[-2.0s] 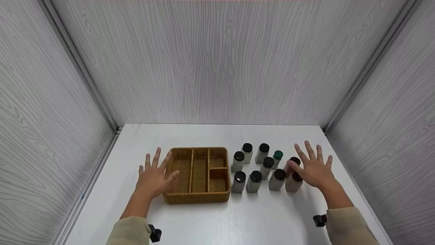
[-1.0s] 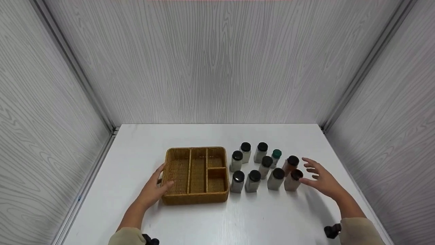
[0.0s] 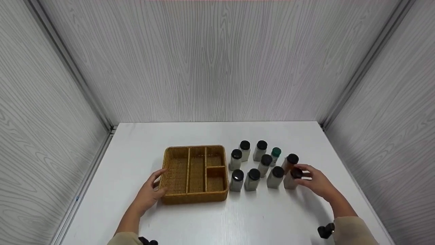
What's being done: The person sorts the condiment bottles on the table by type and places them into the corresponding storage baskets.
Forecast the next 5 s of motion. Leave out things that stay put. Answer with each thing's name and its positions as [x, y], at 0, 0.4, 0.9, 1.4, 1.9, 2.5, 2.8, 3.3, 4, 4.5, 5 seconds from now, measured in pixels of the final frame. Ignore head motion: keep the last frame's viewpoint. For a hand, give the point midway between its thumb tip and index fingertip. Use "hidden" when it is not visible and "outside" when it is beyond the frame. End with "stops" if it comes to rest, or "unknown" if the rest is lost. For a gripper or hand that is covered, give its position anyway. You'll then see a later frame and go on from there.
black-capped bottle of brownish spice: [292, 178] [292, 178] [292, 178] [292, 179] [297, 178] [297, 171] [296, 169] [294, 166] [291, 161] [282, 160] [271, 157]
right hand: [291, 170] [291, 170] [291, 170] [291, 171] [295, 169] [294, 161] [293, 159] [291, 156] [287, 151] [279, 150] [267, 148]

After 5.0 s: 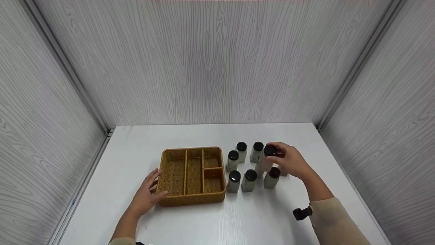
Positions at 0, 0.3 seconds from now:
black-capped bottle of brownish spice: [267, 158] [256, 157]
right hand: [264, 149] [252, 148]

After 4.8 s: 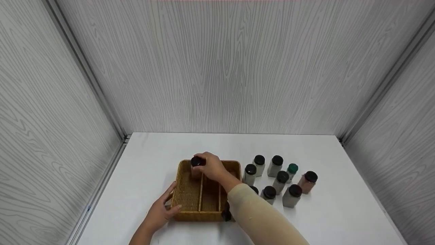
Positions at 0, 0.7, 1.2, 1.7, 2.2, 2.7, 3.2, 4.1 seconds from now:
right hand: [191, 159] [192, 160] [193, 160] [194, 160] [197, 158] [208, 156] [223, 155] [255, 162]

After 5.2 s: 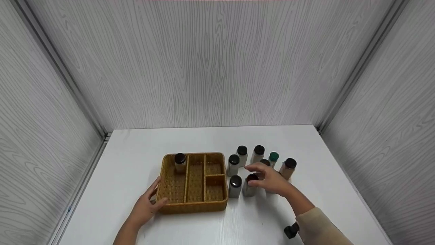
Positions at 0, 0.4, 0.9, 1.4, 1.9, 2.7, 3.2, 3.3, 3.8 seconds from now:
black-capped bottle of gray seasoning: [250, 186] [250, 186] [250, 186] [250, 186] [250, 186] [251, 180] [253, 175] [252, 174] [250, 168]
right hand: [243, 172] [244, 176] [245, 178] [246, 177] [246, 178] [247, 171] [248, 165] [247, 164] [245, 159]

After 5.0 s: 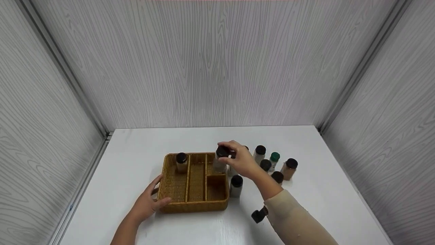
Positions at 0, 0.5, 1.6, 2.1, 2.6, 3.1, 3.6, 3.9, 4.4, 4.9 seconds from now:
black-capped bottle of gray seasoning: [221, 159] [206, 163] [199, 169] [199, 166] [199, 165] [200, 163] stops
right hand: [215, 149] [199, 153] [193, 159] [193, 157] [193, 155] [194, 153] [194, 152] [195, 153] [195, 152] [198, 150]

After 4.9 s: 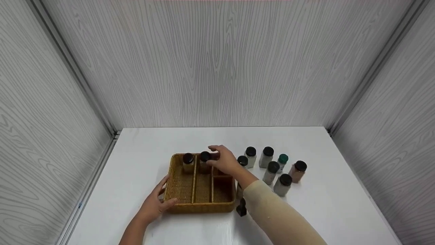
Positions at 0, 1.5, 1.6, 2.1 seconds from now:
right hand: [205, 151] [246, 157] [250, 156] [263, 156]

